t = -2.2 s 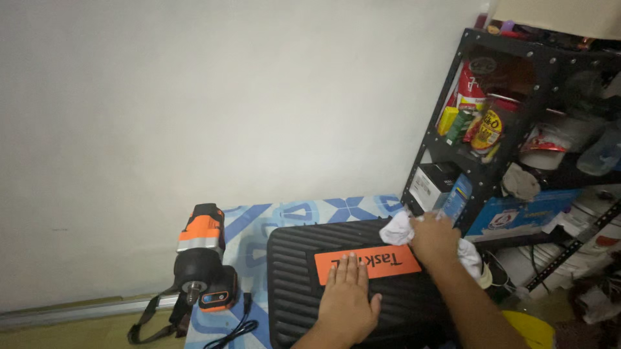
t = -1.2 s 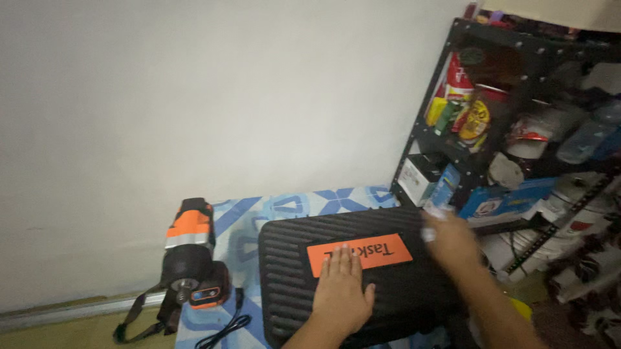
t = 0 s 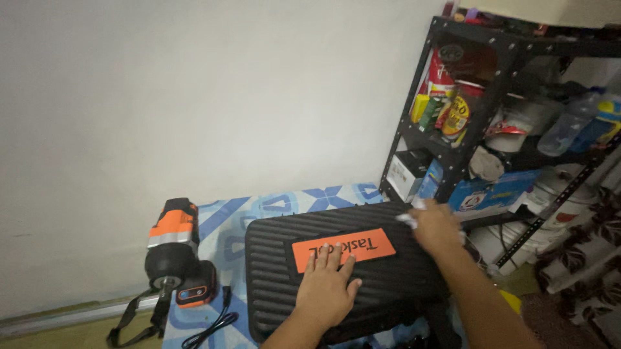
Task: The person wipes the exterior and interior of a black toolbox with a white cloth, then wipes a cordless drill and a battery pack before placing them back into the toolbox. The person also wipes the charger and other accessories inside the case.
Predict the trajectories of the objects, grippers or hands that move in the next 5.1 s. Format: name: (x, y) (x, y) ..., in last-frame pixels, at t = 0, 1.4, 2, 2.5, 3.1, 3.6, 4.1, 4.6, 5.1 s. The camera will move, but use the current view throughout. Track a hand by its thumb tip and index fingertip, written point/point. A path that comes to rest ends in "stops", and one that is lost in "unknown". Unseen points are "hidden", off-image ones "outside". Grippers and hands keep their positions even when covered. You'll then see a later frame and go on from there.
white cloth: (417, 213) (405, 260) (347, 287) (331, 283) (378, 289) (350, 280) (406, 271) (322, 265) (355, 261)
left hand: (359, 281)/(351, 256) (385, 313)/(376, 280) (339, 344)/(316, 307) (289, 343)/(279, 309) (316, 343)/(311, 296) (326, 331)/(310, 292) (329, 322)/(310, 289) (314, 313)/(308, 297) (347, 316)/(329, 263)
right hand: (411, 221)/(408, 216) (409, 298)/(392, 287) (363, 322)/(344, 302) (311, 317)/(298, 295) (389, 328)/(365, 305) (342, 320)/(323, 296) (391, 301)/(376, 274) (323, 300)/(307, 278) (349, 294)/(331, 269)

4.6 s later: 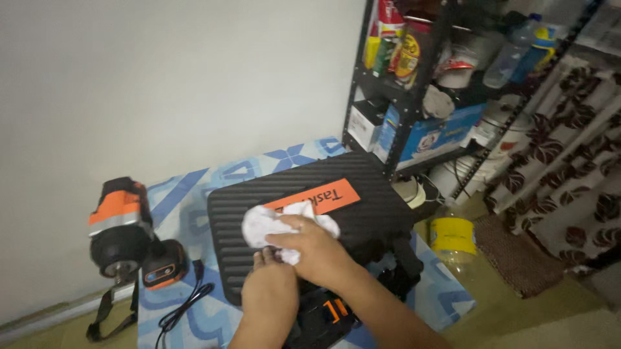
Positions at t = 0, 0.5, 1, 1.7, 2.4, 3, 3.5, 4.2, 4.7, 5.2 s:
white cloth: (283, 226) (317, 216) (368, 172) (222, 201) (378, 194) (319, 217) (290, 257) (294, 221) (369, 202) (286, 158)
left hand: (282, 273)/(275, 259) (314, 269)/(291, 223) (320, 264)/(296, 224) (310, 266)/(293, 228) (310, 252)/(281, 215) (253, 311)/(278, 253) (273, 301)/(289, 279) (250, 275)/(274, 240) (231, 202)/(254, 155) (222, 181)/(231, 156)
right hand: (289, 259)/(269, 241) (315, 249)/(295, 229) (364, 189)/(360, 170) (229, 232)/(206, 230) (366, 220)/(354, 202) (321, 245)/(307, 228) (297, 297)/(273, 276) (299, 267)/(279, 248) (376, 232)/(379, 210) (279, 194)/(267, 158)

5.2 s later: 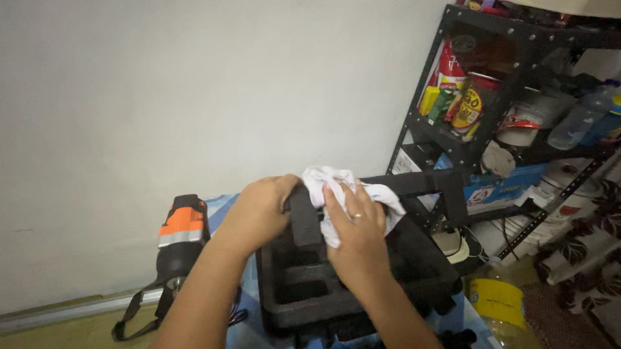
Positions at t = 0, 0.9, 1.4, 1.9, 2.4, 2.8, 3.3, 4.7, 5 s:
white cloth: (347, 196) (313, 207) (458, 165) (445, 225) (410, 191) (318, 194) (350, 186) (287, 177) (296, 202)
black toolbox with hinged lid: (361, 247) (356, 248) (356, 241) (356, 248) (356, 251) (358, 248) (356, 245) (339, 208) (335, 206)
left hand: (283, 208)/(296, 186) (282, 202)/(280, 133) (284, 206)/(297, 175) (288, 205)/(296, 178) (288, 209)/(301, 177) (293, 206)/(290, 194) (290, 209)/(303, 183) (268, 134)/(255, 130) (247, 162)/(244, 156)
right hand: (335, 228)/(331, 193) (306, 250)/(287, 223) (450, 196)/(457, 161) (458, 252)/(451, 219) (411, 217)/(407, 180) (324, 226)/(305, 195) (340, 219)/(324, 189) (253, 198)/(256, 168) (265, 232)/(254, 212)

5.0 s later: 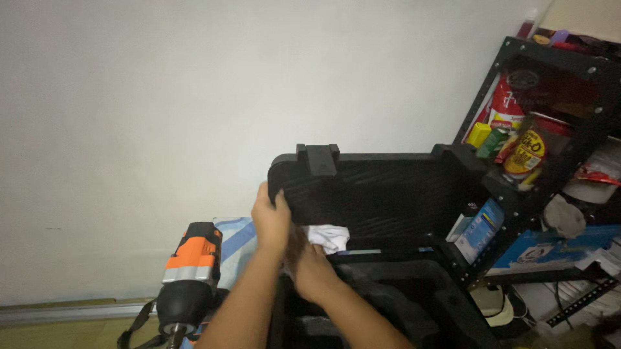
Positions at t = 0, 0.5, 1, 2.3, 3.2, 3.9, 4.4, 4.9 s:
white cloth: (326, 238) (372, 244) (429, 252) (412, 246) (361, 247) (398, 241) (363, 246) (326, 243)
black toolbox with hinged lid: (369, 250) (366, 256) (369, 255) (358, 255) (362, 266) stops
left hand: (280, 191)/(277, 184) (277, 233)/(275, 220) (278, 232)/(273, 220) (313, 247)/(301, 242) (335, 266)/(331, 244) (334, 274)/(332, 245) stops
right hand: (289, 267)/(280, 243) (360, 272)/(352, 245) (396, 266)/(399, 244) (392, 261)/(391, 249) (348, 272)/(340, 250) (391, 252)/(387, 237) (364, 248)/(367, 245) (332, 247)/(334, 245)

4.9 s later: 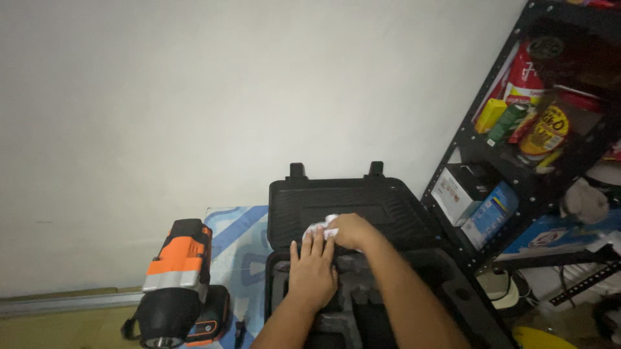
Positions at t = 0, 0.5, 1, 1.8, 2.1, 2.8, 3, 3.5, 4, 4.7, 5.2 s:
white cloth: (324, 230) (384, 260) (421, 324) outside outside outside outside (418, 333) (358, 323) (433, 295) outside
left hand: (333, 268)/(329, 235) (342, 271)/(331, 235) outside/(364, 336) outside outside outside outside outside outside outside outside
right hand: (331, 234)/(333, 231) (394, 257)/(385, 238) (442, 347)/(422, 306) outside outside outside outside (438, 343)/(426, 323) (366, 340)/(362, 323) (462, 300)/(465, 278) outside/(435, 327)

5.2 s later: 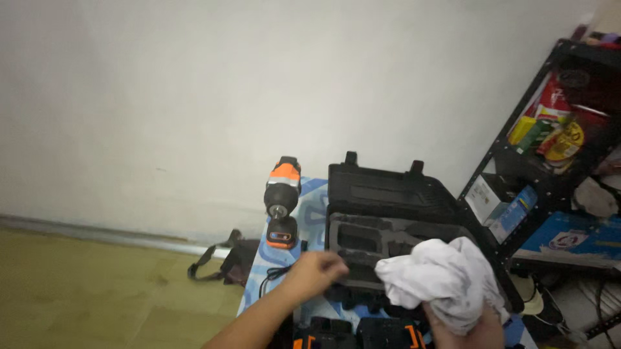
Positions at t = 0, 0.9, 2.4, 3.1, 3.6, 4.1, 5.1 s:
white cloth: (444, 281) (390, 273) (519, 289) (446, 218) (456, 220) (456, 272) (425, 227)
orange and black cordless drill: (283, 196) (277, 192) (398, 238) (409, 242) (423, 242) (434, 239) (431, 237)
left hand: (339, 272)/(337, 271) (287, 209)/(282, 207) (409, 272)/(405, 253) (419, 274)/(423, 251) (424, 276)/(425, 254) (425, 272)/(424, 240) (420, 269)/(420, 241)
right hand: (447, 274)/(449, 261) (408, 278)/(407, 253) (512, 300)/(526, 282) (428, 230)/(430, 204) (458, 238)/(458, 217) (483, 242)/(472, 237) (418, 249)/(418, 218)

